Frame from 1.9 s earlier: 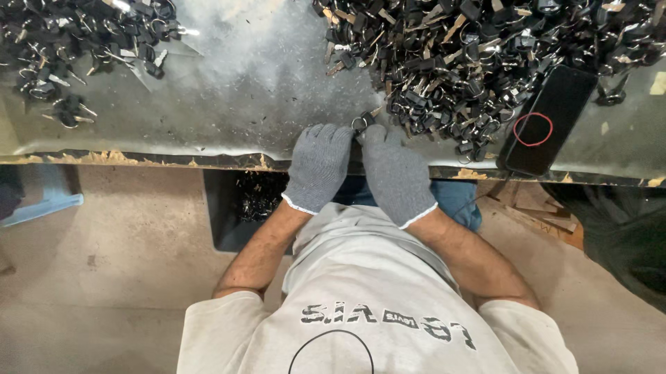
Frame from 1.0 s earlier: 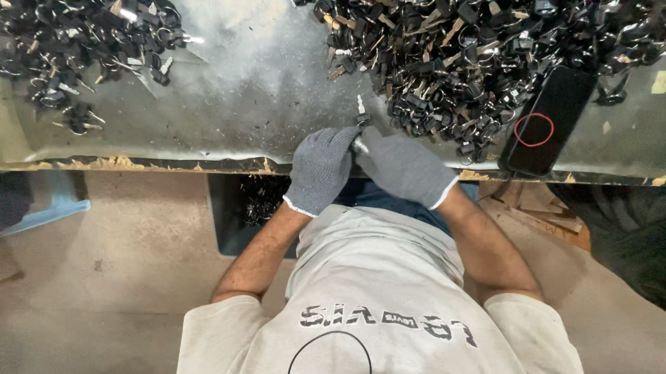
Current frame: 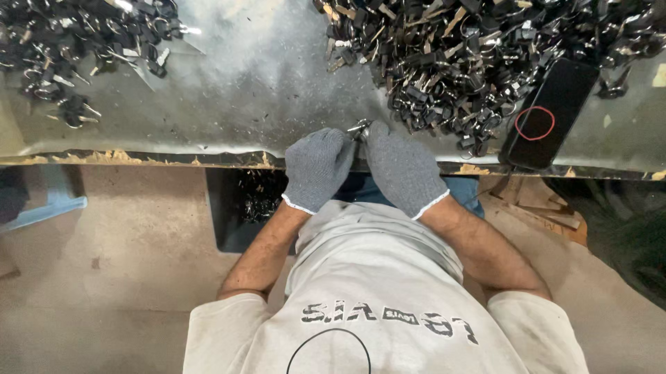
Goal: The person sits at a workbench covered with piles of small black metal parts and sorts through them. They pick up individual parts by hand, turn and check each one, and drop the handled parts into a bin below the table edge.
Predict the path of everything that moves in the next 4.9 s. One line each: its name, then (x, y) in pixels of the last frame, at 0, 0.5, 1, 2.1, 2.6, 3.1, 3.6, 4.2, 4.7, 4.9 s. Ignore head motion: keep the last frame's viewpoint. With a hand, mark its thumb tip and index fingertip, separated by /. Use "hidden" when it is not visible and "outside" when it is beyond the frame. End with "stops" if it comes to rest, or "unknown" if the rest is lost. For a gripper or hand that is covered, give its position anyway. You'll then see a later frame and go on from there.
black-headed keys on a ring: hidden hidden (362, 118) (361, 94) (355, 105) (357, 107) (355, 99) (360, 108) (364, 108) (359, 105)
small metal trimming blade: (367, 136) (370, 132) hidden (381, 130) (355, 123) (361, 126) (367, 129) (367, 123) (366, 119) (366, 117)
left hand: (352, 144)/(343, 146) (361, 81)/(350, 68) (347, 136)/(347, 129) (339, 122)/(346, 97) (340, 128)/(341, 117) (339, 136)/(342, 120) (341, 124)/(344, 108) (347, 129)/(347, 111) (346, 143)/(352, 117) (344, 134)/(337, 96)
right hand: (372, 145)/(377, 134) (367, 149)/(381, 138) (371, 139)/(378, 135) (378, 146)/(393, 131) (358, 138)/(370, 121) (363, 134)/(369, 133) (371, 142)/(379, 129) (364, 133)/(373, 117) (357, 148)/(364, 136) (363, 130)/(376, 103)

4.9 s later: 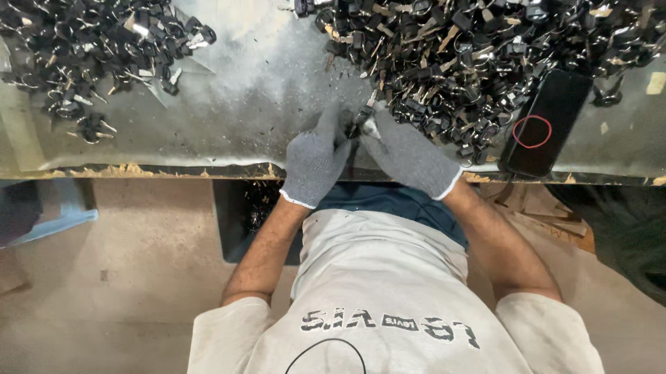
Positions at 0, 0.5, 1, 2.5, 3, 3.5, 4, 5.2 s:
black-headed keys on a ring: (361, 116) (359, 133) (360, 138) hidden hidden hidden hidden hidden
black-headed keys on a ring: hidden hidden hidden (363, 120) (360, 125) (359, 119) (353, 139) (363, 124)
small metal trimming blade: (368, 128) (370, 134) (371, 140) hidden (364, 133) (364, 140) (364, 147) (382, 137)
left hand: (347, 144)/(340, 109) (344, 147)/(342, 129) (351, 155)/(353, 138) (344, 149)/(346, 133) (348, 146)/(348, 131) (348, 147)/(349, 130) (351, 151)/(344, 148) (356, 143)/(348, 120)
right hand: (366, 141)/(377, 114) (378, 156)/(383, 149) (367, 154)/(378, 132) (373, 141)/(379, 138) (364, 150)/(373, 138) (367, 148)/(376, 129) (360, 165)/(372, 152) (379, 153)/(394, 142)

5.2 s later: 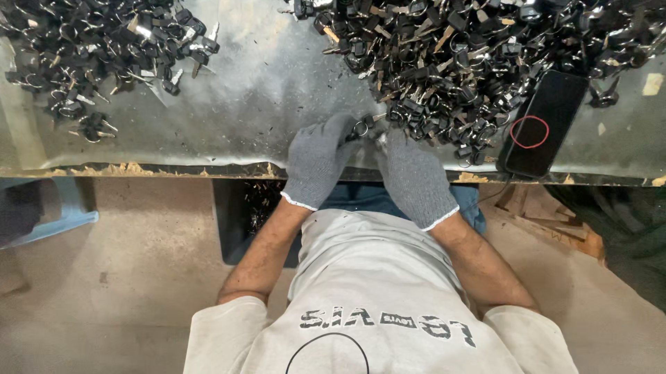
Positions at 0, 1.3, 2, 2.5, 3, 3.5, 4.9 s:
black-headed keys on a ring: (362, 127) (360, 129) (361, 125) (361, 141) (362, 138) hidden hidden
small metal trimming blade: (381, 139) (369, 140) (365, 143) (370, 143) (375, 144) (365, 142) hidden
left hand: (355, 145)/(347, 122) (349, 148)/(348, 130) (347, 153)/(346, 139) (345, 160)/(355, 140) (350, 154)/(351, 139) (347, 68)/(348, 52) (344, 147)/(342, 139)
right hand: (378, 155)/(393, 145) (370, 152)/(381, 139) (366, 155)/(377, 133) (369, 161)/(378, 158) (373, 154)/(387, 146) (367, 153)/(381, 142) (361, 152)/(371, 142)

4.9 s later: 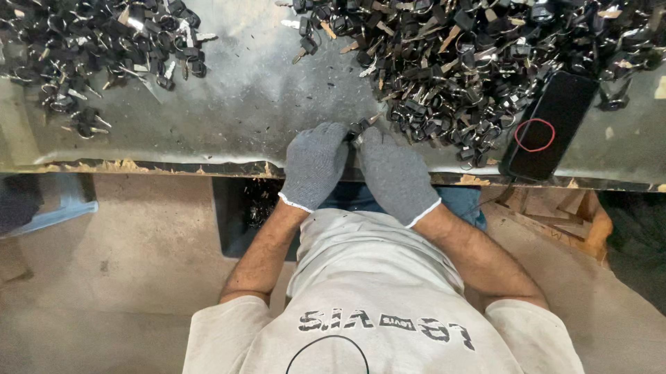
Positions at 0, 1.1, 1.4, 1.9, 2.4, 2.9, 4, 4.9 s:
left hand: (344, 143)/(342, 135) (344, 151)/(349, 134) (349, 137)/(339, 110) (346, 144)/(345, 135) (340, 152)/(348, 130) (349, 151)/(347, 141) (371, 133)/(369, 120) (354, 150)/(357, 138)
right hand: (362, 149)/(372, 138) (371, 142)/(375, 144) (375, 148)/(386, 143) (361, 151)/(373, 141) (369, 154)/(375, 153) (369, 157)/(384, 144) (371, 167)/(382, 156) (379, 141)/(385, 138)

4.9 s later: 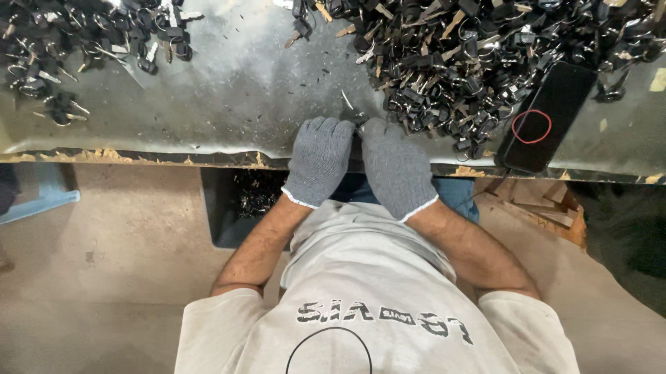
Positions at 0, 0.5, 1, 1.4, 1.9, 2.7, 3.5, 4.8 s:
black-headed keys on a ring: (301, 25) (301, 25) (301, 25) (301, 25) (301, 25) (301, 25) (301, 25) (358, 111)
small metal trimming blade: hidden (357, 134) hidden hidden hidden (369, 156) (361, 127) (366, 128)
left hand: (348, 139)/(350, 127) (344, 140)/(350, 112) (351, 143)/(340, 144) (354, 143)/(344, 145) (346, 143)/(346, 133) (337, 121)/(357, 89) (341, 136)/(341, 124) (343, 136)/(344, 120)
right hand: (373, 131)/(380, 127) (358, 149)/(367, 132) (368, 146)/(381, 139) (375, 139)/(379, 129) (368, 144)/(381, 135) (371, 172)/(382, 155) (364, 143)/(375, 127) (359, 144)/(369, 112)

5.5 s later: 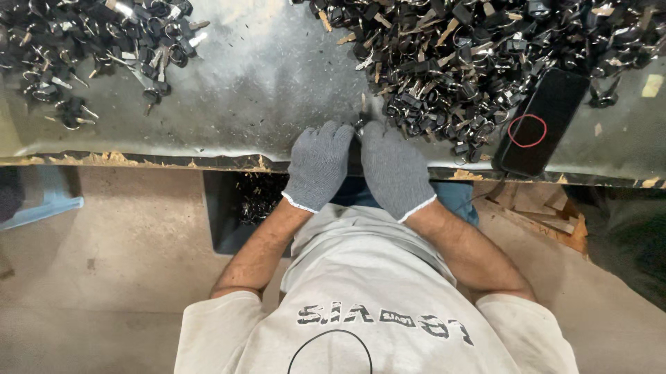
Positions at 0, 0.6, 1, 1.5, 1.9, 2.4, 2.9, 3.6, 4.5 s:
black-headed keys on a ring: (360, 121) (354, 114) (357, 116) (364, 130) (360, 130) (358, 124) (355, 116) (357, 126) (358, 136)
small metal trimming blade: (366, 130) (365, 126) (358, 142) (370, 144) (370, 149) (370, 154) (372, 143) hidden hidden
left hand: (345, 143)/(350, 130) (342, 140)/(342, 108) (345, 147)/(354, 128) (347, 146)/(342, 139) (349, 156)/(347, 153) (348, 137)/(334, 138) (345, 141)/(340, 125) (347, 146)/(349, 133) (347, 146)/(340, 147)
right hand: (368, 133)/(380, 132) (362, 142)/(370, 113) (365, 146)/(377, 145) (369, 158)/(382, 150) (369, 153)/(376, 148) (371, 172)/(379, 143) (372, 155)/(383, 136) (367, 145)/(373, 138) (373, 160)/(385, 149)

